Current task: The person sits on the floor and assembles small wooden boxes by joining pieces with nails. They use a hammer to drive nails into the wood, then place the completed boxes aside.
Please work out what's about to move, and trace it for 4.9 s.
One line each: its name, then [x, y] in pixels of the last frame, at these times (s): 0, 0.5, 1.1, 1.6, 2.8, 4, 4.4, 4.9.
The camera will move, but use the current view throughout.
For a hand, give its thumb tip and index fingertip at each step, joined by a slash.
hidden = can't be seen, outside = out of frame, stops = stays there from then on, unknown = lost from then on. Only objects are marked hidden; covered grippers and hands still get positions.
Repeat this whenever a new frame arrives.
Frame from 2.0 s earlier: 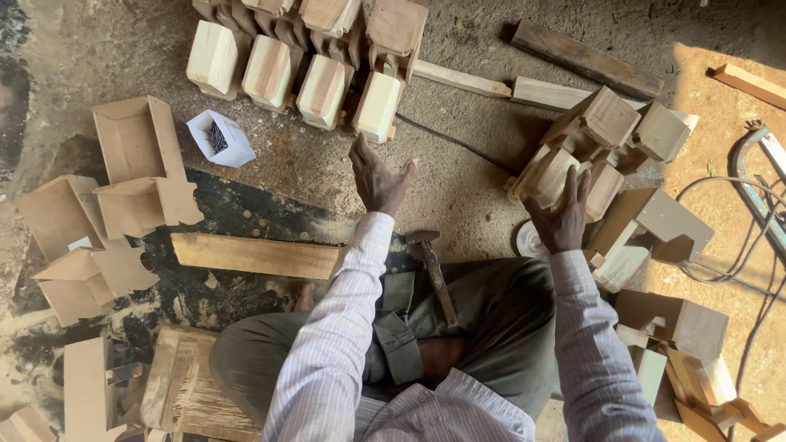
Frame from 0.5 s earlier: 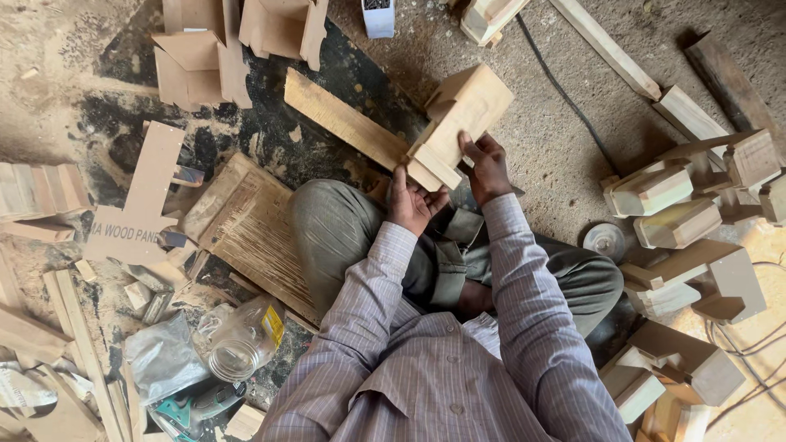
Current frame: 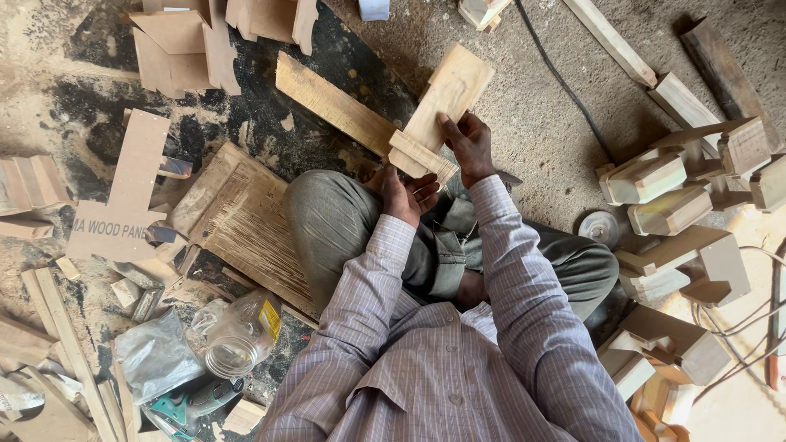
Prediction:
hammer: [514, 196] [514, 196] [504, 203] [512, 192] [506, 195] [501, 203] [501, 201] [504, 216]
left hand: [384, 156]/[422, 164] [400, 180]/[419, 191] [305, 126]/[295, 114] [253, 330]/[250, 334] [276, 291]/[275, 276] [245, 356]/[248, 349] [234, 355]/[240, 353] [390, 184]/[394, 176]
right hand: [441, 117]/[443, 122] [448, 125]/[450, 132] [494, 231]/[517, 220] [503, 211]/[521, 207] [500, 205]/[521, 199] [492, 224]/[509, 214] [491, 225]/[508, 216] [498, 237]/[500, 231]

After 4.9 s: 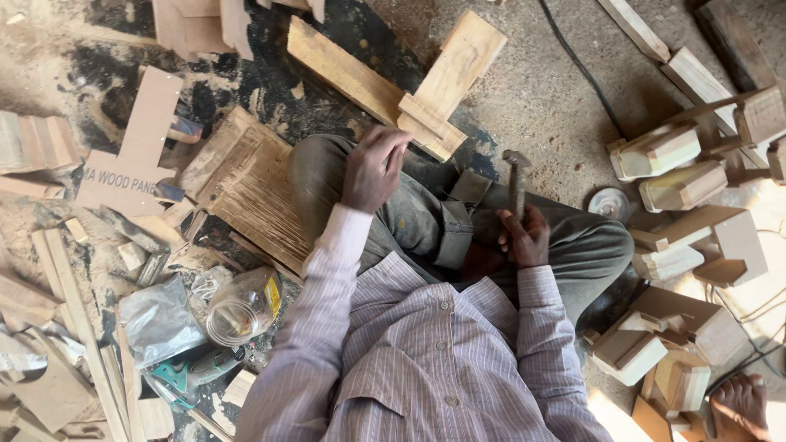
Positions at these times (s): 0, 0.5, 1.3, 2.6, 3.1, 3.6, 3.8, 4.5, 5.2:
hammer: [516, 187] [511, 190] [478, 155] [455, 143] [444, 140] [458, 133] [457, 135] [488, 145] [450, 145]
left hand: [401, 145]/[405, 136] [406, 130]/[410, 131] [412, 131]/[413, 130] [422, 132]/[409, 115] [423, 136]/[409, 111] [427, 146]/[402, 103] [446, 150]/[403, 108] [446, 143]/[406, 112] [444, 143]/[409, 115]
right hand: [508, 213]/[510, 209] [511, 213]/[508, 202] [479, 197]/[501, 157] [471, 185]/[476, 149] [468, 185]/[471, 145] [476, 180]/[482, 138] [477, 181]/[481, 142] [483, 178]/[488, 140] [476, 184]/[474, 148]

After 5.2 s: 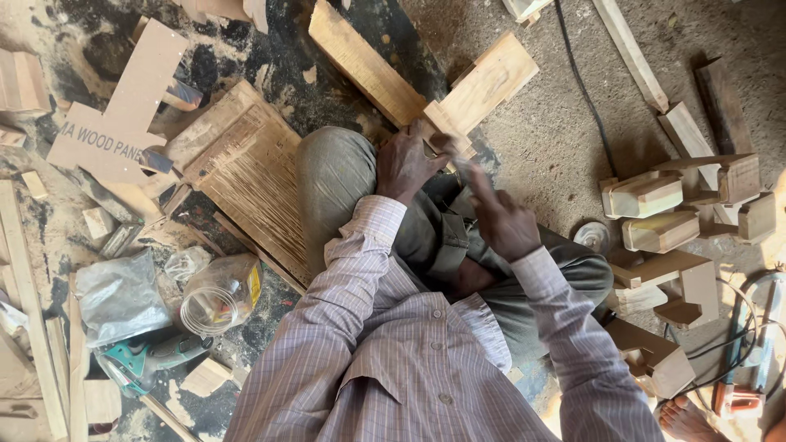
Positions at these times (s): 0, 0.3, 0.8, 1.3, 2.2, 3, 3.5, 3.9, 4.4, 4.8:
hammer: [459, 162] [484, 169] [460, 153] [458, 158] [531, 201] [520, 200] [519, 196] [517, 196] [520, 194] [527, 196]
small white box of nails: hidden hidden hidden hidden outside [394, 16] [392, 14] [394, 10] [417, 2] [417, 2]
left hand: [450, 156]/[419, 122] [450, 156]/[417, 120] [449, 157]/[421, 125] [449, 155]/[419, 128] outside [397, 15]/[389, 1] [395, 6]/[390, 6] outside [403, 8]/[411, 4] [427, 84]/[430, 73]
right hand: [478, 204]/[483, 169] [482, 199]/[485, 166] [477, 198]/[483, 166] [472, 200]/[479, 165] [522, 226]/[540, 208] [513, 224]/[527, 209] [512, 220]/[525, 205] [510, 219]/[524, 204] [511, 219]/[526, 203] [518, 222]/[532, 205]

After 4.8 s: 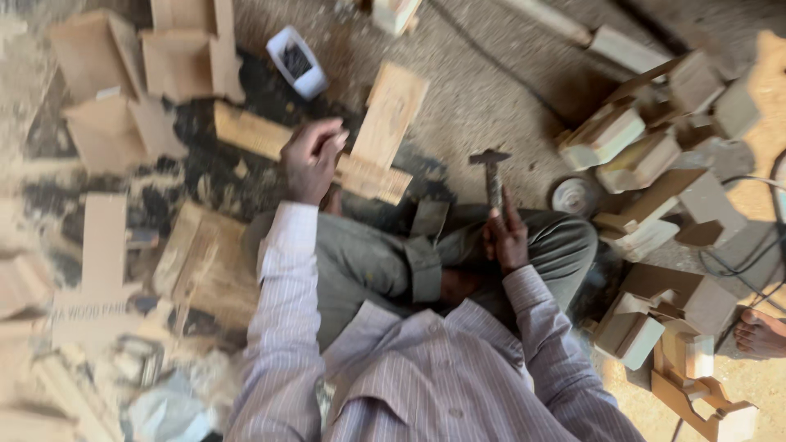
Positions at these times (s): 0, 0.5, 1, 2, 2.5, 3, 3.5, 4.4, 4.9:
hammer: [494, 182] [495, 184] [494, 184] [405, 164] [442, 142] [419, 151] [420, 150] [452, 126] [560, 119]
left hand: [339, 135]/[335, 125] [373, 152]/[373, 144] [372, 155]/[370, 150] [376, 154]/[367, 124] [381, 152]/[371, 118] [382, 153]/[369, 105] [404, 194]/[364, 132] [403, 197]/[367, 138] [402, 196]/[368, 138]
right hand: [494, 211]/[504, 187] [496, 212]/[508, 187] [495, 214]/[505, 187] [439, 201]/[435, 161] [448, 187]/[450, 149] [442, 195]/[439, 154] [457, 187]/[459, 147] [472, 191]/[488, 152] [486, 184]/[501, 148]

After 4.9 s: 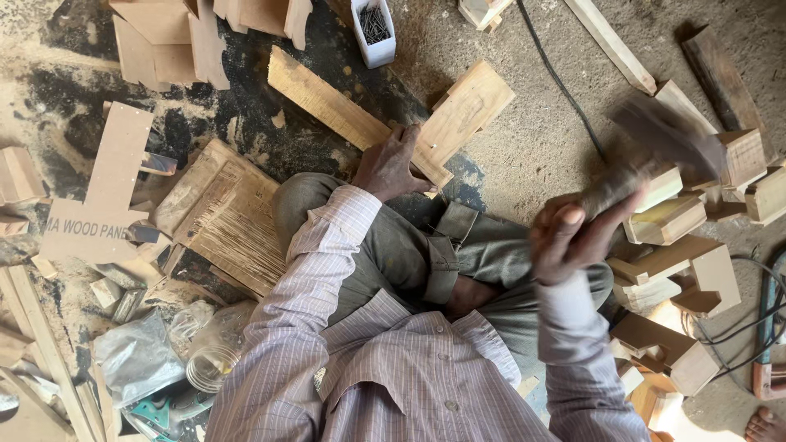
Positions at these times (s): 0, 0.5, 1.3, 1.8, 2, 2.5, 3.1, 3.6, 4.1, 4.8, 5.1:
wooden box assembly with pale block: [458, 120] [459, 119] [463, 116] [461, 115] [464, 113] [451, 103] [575, 130] [647, 129] stops
wooden box assembly with reddish-striped block: [485, 12] [485, 12] [485, 12] [485, 12] [485, 12] [485, 12] [485, 12] [485, 12] outside [487, 121] [440, 107]
hammer: [636, 166] [463, 172] [459, 165] [480, 149] [456, 163] [497, 201] [504, 205] [510, 210] stops
left hand: [433, 192]/[416, 125] [433, 191]/[417, 125] [436, 185]/[420, 122] [439, 182]/[420, 117] [438, 185]/[421, 121] [428, 165]/[406, 120] [486, 182]/[484, 160] [469, 141]/[448, 98] [491, 20]/outside [437, 155]/[451, 156] [387, 145]/[412, 140]
right hand: [536, 207]/[567, 177] [491, 206]/[494, 180] [485, 205]/[495, 170] [491, 198]/[508, 163] [482, 201]/[492, 166] [500, 216]/[505, 213] [536, 177]/[532, 164] [561, 172]/[609, 171] [507, 216]/[527, 202] [506, 136]/[483, 125] [445, 127]/[472, 100]

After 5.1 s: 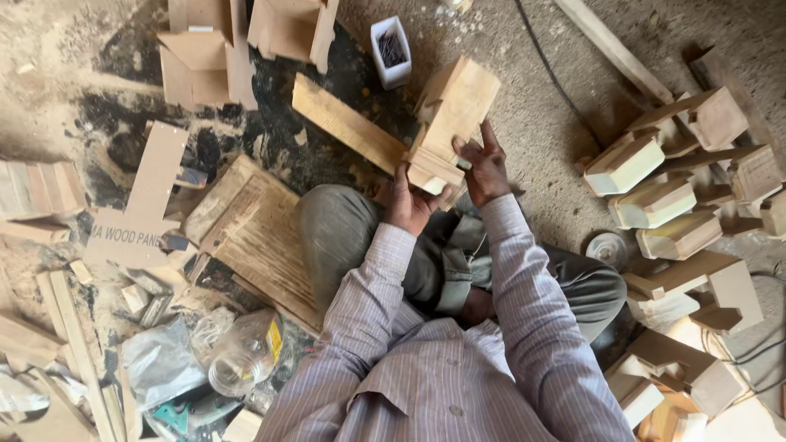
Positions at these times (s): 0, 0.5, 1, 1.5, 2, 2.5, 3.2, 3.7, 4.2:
hammer: [522, 223] [522, 223] [508, 212] [519, 208] [511, 215] [507, 219] [504, 222] [508, 226] [511, 249]
left hand: [402, 161]/[426, 157] [390, 174]/[410, 167] [308, 252]/[312, 246] [253, 343]/[251, 337] [262, 333]/[268, 330] [261, 326]/[265, 322] [248, 354]/[253, 346] [251, 343]/[258, 339] [404, 172]/[406, 165]
right hand: [457, 144]/[483, 118] [448, 149]/[484, 122] [500, 232]/[521, 201] [519, 230]/[534, 223] [511, 234]/[529, 221] [503, 237]/[521, 223] [500, 241]/[516, 227] [505, 246]/[523, 234] [513, 265]/[507, 263]

